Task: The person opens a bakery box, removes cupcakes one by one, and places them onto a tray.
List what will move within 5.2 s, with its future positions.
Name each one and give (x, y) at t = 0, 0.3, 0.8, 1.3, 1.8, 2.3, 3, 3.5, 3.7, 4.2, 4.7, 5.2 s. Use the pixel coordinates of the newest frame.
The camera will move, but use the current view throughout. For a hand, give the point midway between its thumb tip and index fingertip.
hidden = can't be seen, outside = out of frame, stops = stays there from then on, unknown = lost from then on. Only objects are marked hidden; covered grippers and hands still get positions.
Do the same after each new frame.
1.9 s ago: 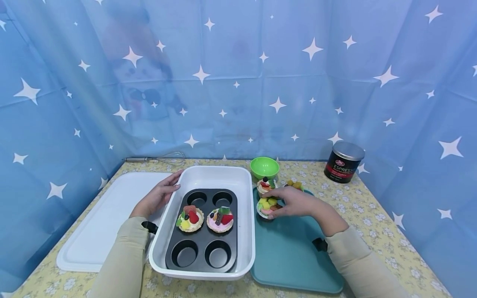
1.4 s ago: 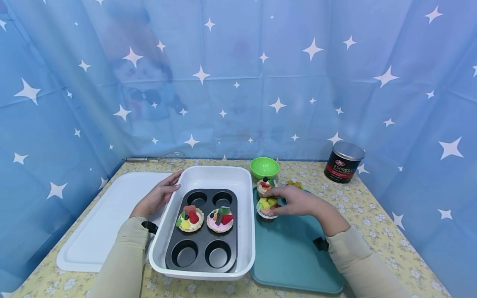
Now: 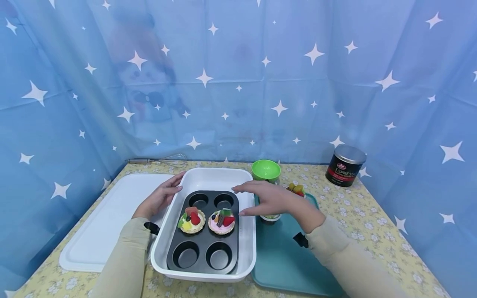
cream cupcake with strawberry and green leaves: (192, 220) (192, 220) (192, 220) (192, 221) (191, 220) (191, 220) (191, 221) (192, 221) (192, 221) (190, 216) (199, 208) (210, 201)
right hand: (241, 203) (217, 212) (198, 220) (197, 221) (198, 221) (198, 221) (198, 221) (198, 222) (198, 220) (196, 216) (206, 208) (217, 200)

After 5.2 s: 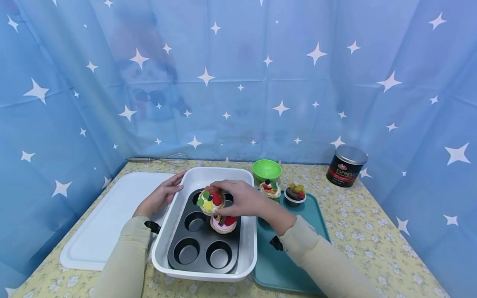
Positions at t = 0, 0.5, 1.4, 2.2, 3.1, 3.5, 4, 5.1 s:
cream cupcake with strawberry and green leaves: (211, 200) (227, 192) (263, 188) (292, 191) (298, 205) (298, 211) (299, 214) (300, 215)
right hand: (218, 200) (232, 193) (265, 189) (297, 189) (305, 203) (304, 209) (303, 212) (306, 214)

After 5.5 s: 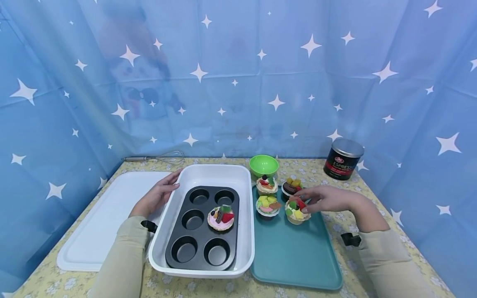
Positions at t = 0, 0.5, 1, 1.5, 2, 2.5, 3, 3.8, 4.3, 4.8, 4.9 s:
right hand: (304, 204) (298, 195) (287, 191) (253, 198) (229, 207) (220, 217) (220, 222) stops

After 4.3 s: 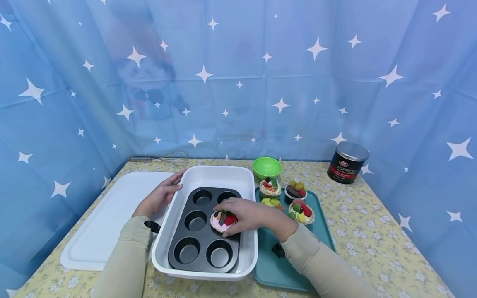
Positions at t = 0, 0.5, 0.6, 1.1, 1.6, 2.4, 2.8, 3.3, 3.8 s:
pink frosted cupcake with strawberry: (224, 220) (224, 221) (223, 221) (223, 218) (228, 208) (246, 204) (266, 211) (274, 227) (272, 237)
right hand: (223, 223) (224, 223) (224, 223) (222, 220) (228, 208) (246, 205) (265, 211) (273, 227) (271, 238)

